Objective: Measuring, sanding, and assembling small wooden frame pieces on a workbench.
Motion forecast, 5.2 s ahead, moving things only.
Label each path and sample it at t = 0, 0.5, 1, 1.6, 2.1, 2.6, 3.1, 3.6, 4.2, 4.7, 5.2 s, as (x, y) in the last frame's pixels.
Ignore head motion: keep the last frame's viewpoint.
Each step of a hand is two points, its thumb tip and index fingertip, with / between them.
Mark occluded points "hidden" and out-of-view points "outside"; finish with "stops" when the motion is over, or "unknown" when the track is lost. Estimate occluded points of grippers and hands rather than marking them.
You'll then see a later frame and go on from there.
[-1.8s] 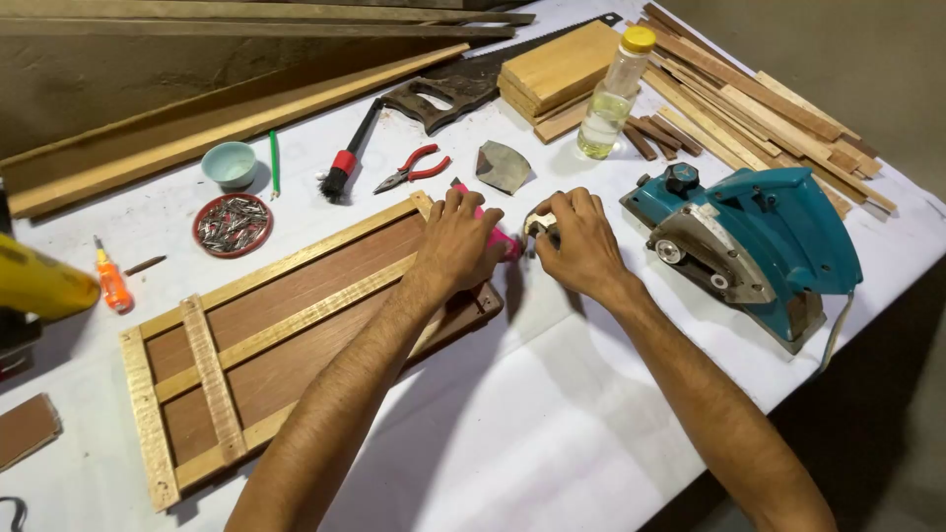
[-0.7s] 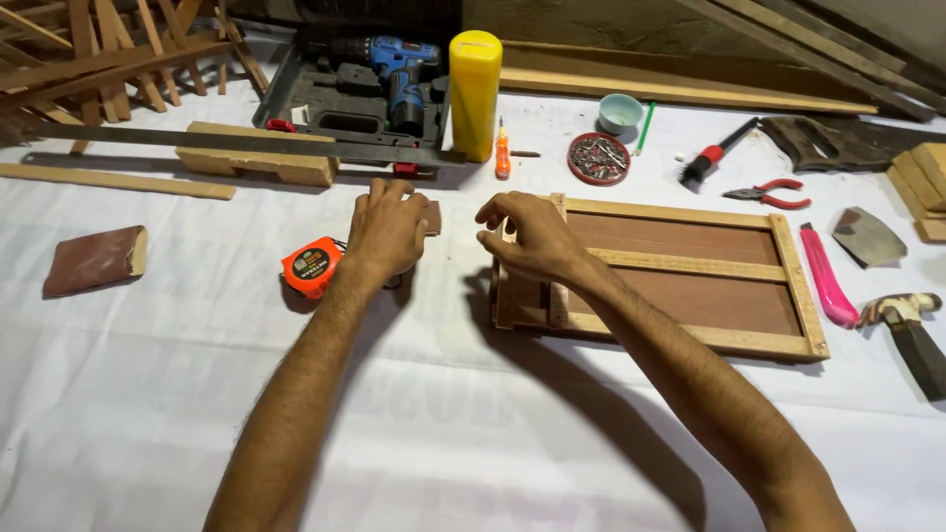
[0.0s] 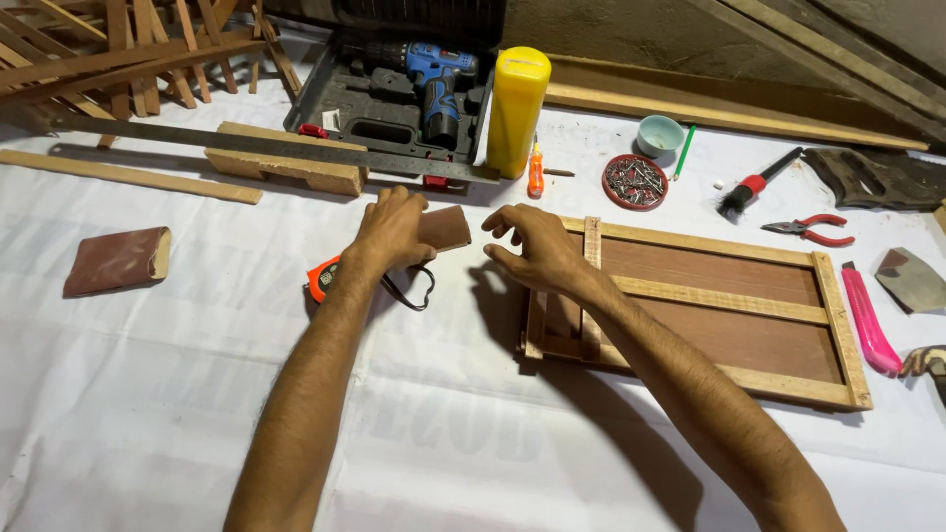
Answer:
brown folded sandpaper: (439, 231) (558, 257) (633, 256) (601, 296) (602, 246) (604, 304) (602, 253) (611, 290) (605, 257) (607, 298) (611, 256)
left hand: (431, 260)/(420, 208) (559, 276)/(542, 255) (622, 234)/(609, 223) (572, 320)/(588, 284) (575, 259)/(582, 245) (576, 319)/(586, 293) (576, 269)/(587, 245) (587, 307)/(588, 287) (582, 271)/(587, 249) (605, 333)/(594, 286) (632, 311)/(598, 247)
right hand: (488, 249)/(490, 232) (585, 237)/(578, 241) (661, 283)/(648, 242) (617, 320)/(603, 286) (615, 271)/(604, 239) (621, 334)/(605, 297) (619, 281)/(603, 249) (626, 324)/(609, 283) (621, 289)/(605, 252) (618, 333)/(609, 288) (621, 286)/(608, 246)

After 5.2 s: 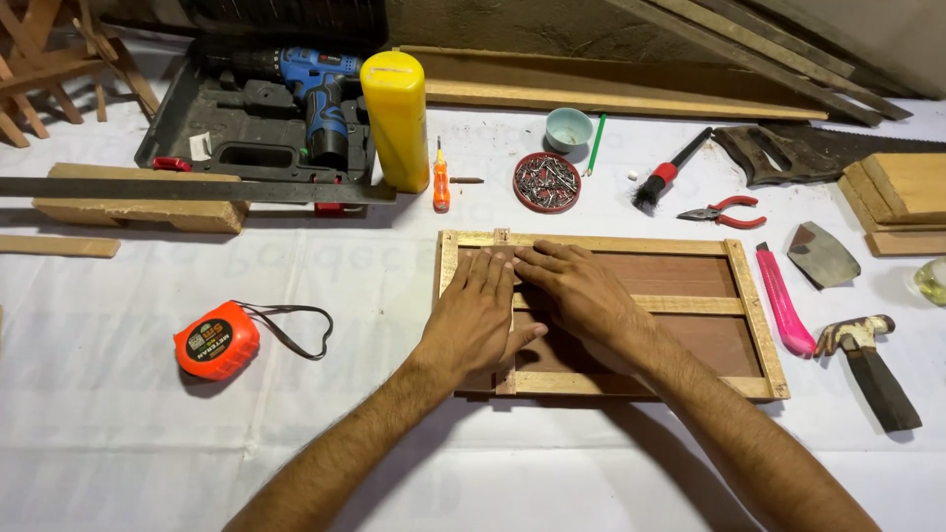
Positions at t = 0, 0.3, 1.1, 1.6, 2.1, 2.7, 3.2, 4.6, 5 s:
brown folded sandpaper: (514, 272) (514, 252) (360, 256) (373, 256) (351, 253) stops
left hand: (543, 329)/(504, 261) (493, 270)/(496, 252) (303, 289)/(320, 261) (352, 266)/(354, 260) (516, 323)/(513, 287) (516, 340)/(505, 297) (496, 389)/(477, 303) (506, 220)/(499, 197) (519, 189)/(516, 171)
right hand: (532, 301)/(514, 259) (524, 273)/(511, 240) (389, 275)/(355, 274) (437, 259)/(412, 244) (589, 307)/(574, 285) (589, 318)/(575, 291) (503, 354)/(487, 309) (578, 229)/(574, 220) (561, 201)/(561, 192)

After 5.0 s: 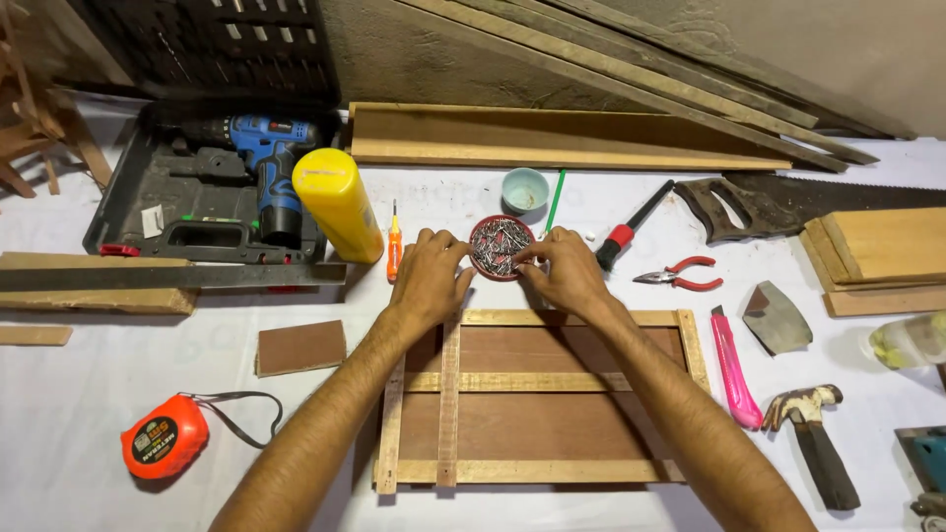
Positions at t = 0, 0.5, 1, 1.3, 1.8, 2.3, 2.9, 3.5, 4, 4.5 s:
claw hammer: (814, 442) (814, 442) (814, 442) (814, 442) (814, 442) (815, 397) outside (590, 400) (529, 369) (526, 370)
small metal nail: hidden hidden hidden (563, 282) hidden hidden hidden (453, 390) (421, 414) (433, 473)
left hand: (472, 272)/(469, 251) (473, 254)/(478, 238) (503, 263)/(490, 255) (566, 285)/(557, 280) (760, 393)/(743, 382) (829, 405)/(827, 398) (786, 379)/(784, 355) (450, 402)/(447, 390) (414, 426)/(410, 414) (433, 477)/(430, 466)
right hand: (520, 275)/(520, 263) (508, 258)/(512, 251) (534, 243)/(537, 243) (567, 285)/(571, 279) (745, 460)/(751, 435) (823, 447)/(860, 415) outside (574, 433)/(589, 447) (505, 420)/(523, 423) (501, 420)/(519, 420)

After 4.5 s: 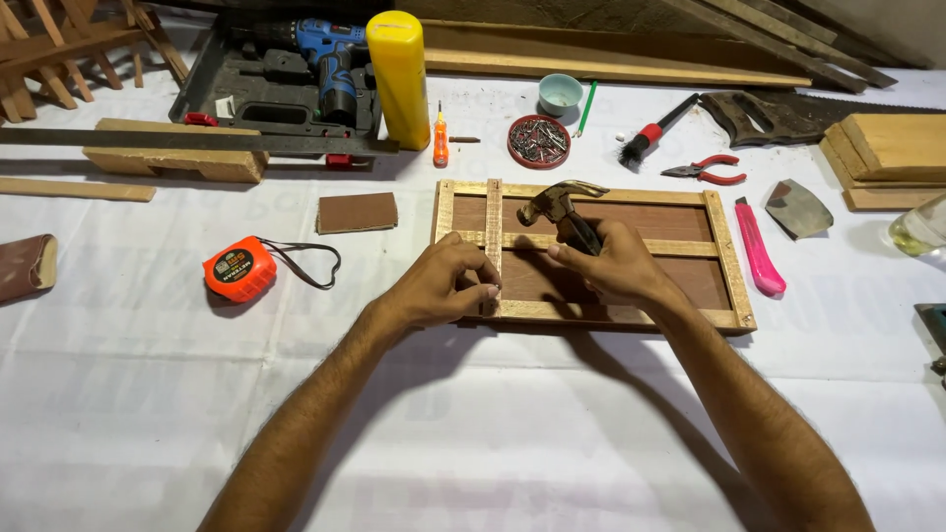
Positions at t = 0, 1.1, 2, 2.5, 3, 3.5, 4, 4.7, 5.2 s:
claw hammer: (572, 226) (571, 261) (552, 304) (567, 283) (571, 300) (568, 291) (566, 266) (559, 266) (552, 265)
left hand: (495, 294)/(492, 289) (490, 313)/(490, 302) (490, 315)/(489, 304) (493, 311)/(493, 296) (482, 328)/(489, 299) (481, 308)/(491, 282) (490, 301)/(485, 284) stops
right hand: (554, 254)/(567, 261) (556, 290)/(574, 290) (541, 327)/(548, 317) (557, 307)/(567, 299) (571, 325)/(576, 294) (571, 316)/(570, 287) (549, 288)/(557, 257) (553, 278)/(553, 250) (541, 285)/(541, 247)

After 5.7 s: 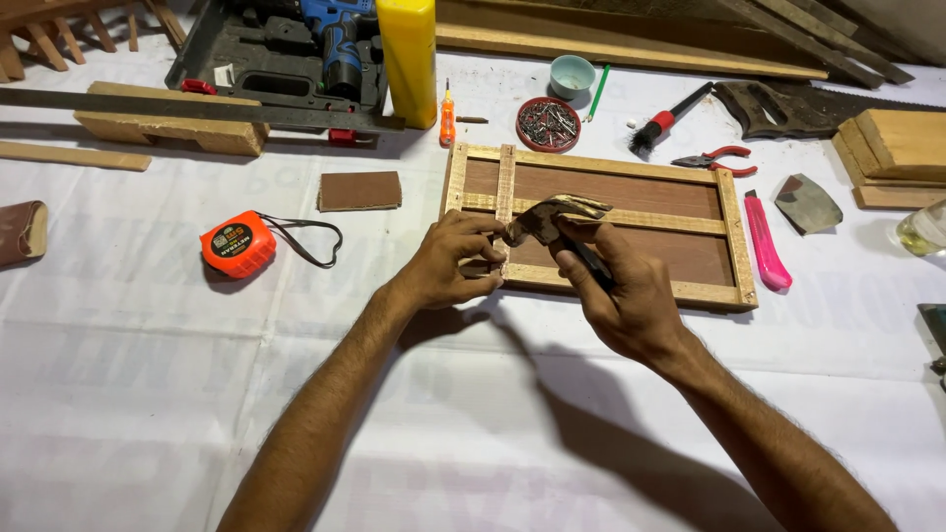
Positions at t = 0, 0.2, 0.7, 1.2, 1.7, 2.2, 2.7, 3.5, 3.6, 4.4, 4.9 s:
claw hammer: (571, 241) (550, 261) (551, 252) (541, 263) (575, 255) (758, 277) (837, 327) (848, 353) stops
grey-backed sandpaper piece: (809, 204) (809, 204) (809, 204) (809, 204) (809, 204) (809, 204) (809, 204) (809, 204) (809, 187) (732, 181) (551, 175)
left hand: (496, 281)/(494, 271) (495, 284)/(493, 271) (494, 284)/(489, 273) (492, 284)/(492, 272) (496, 280)/(495, 261) (681, 276)/(677, 243) (793, 313)/(821, 295) (770, 212)/(779, 197) (770, 207)/(778, 190) (718, 166)/(714, 142) (556, 158)/(540, 147)
right hand: (562, 259)/(560, 228) (546, 280)/(539, 253) (547, 272)/(541, 242) (542, 277)/(534, 252) (572, 271)/(569, 240) (771, 298)/(786, 251) (853, 356)/(869, 320) (797, 222)/(815, 205) (804, 219)/(809, 218) (801, 162)/(788, 171) (582, 211)/(566, 175)

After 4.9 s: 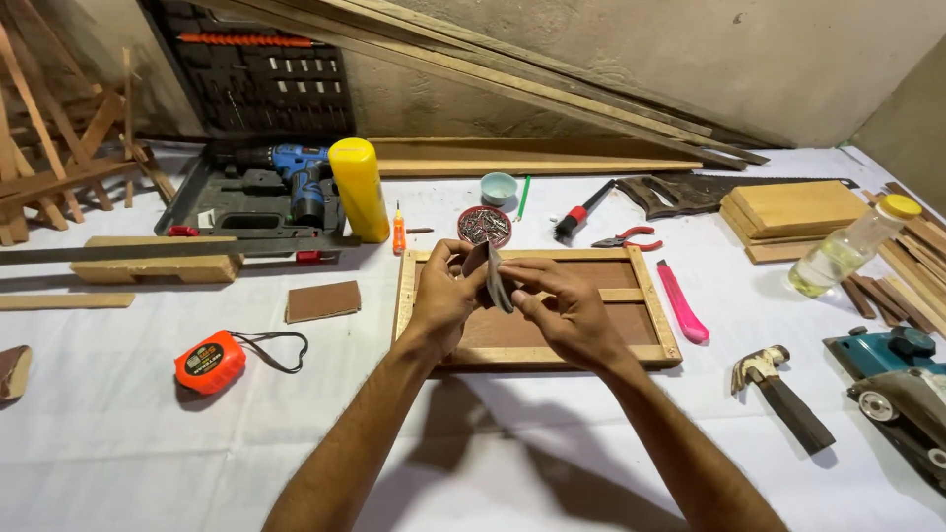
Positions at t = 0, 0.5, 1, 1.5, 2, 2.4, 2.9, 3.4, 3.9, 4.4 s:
grey-backed sandpaper piece: (489, 273) (501, 289) (538, 303) (591, 278) (583, 308) (597, 292) (579, 278) (572, 281) (518, 309) (479, 325)
left hand: (491, 259)/(479, 251) (485, 262)/(494, 270) (534, 292)/(536, 299) (571, 281)/(567, 300) (584, 306)/(589, 318) (575, 297)/(572, 313) (579, 297)/(572, 309) (564, 300)/(568, 303) (496, 315)/(505, 294) (460, 340)/(472, 324)
right hand: (515, 300)/(499, 273) (515, 301)/(520, 296) (562, 267)/(541, 296) (634, 247)/(608, 274) (579, 293)/(568, 319) (659, 263)/(600, 294) (611, 264)/(597, 278) (604, 270)/(585, 287) (555, 300)/(536, 293) (499, 326)/(492, 324)

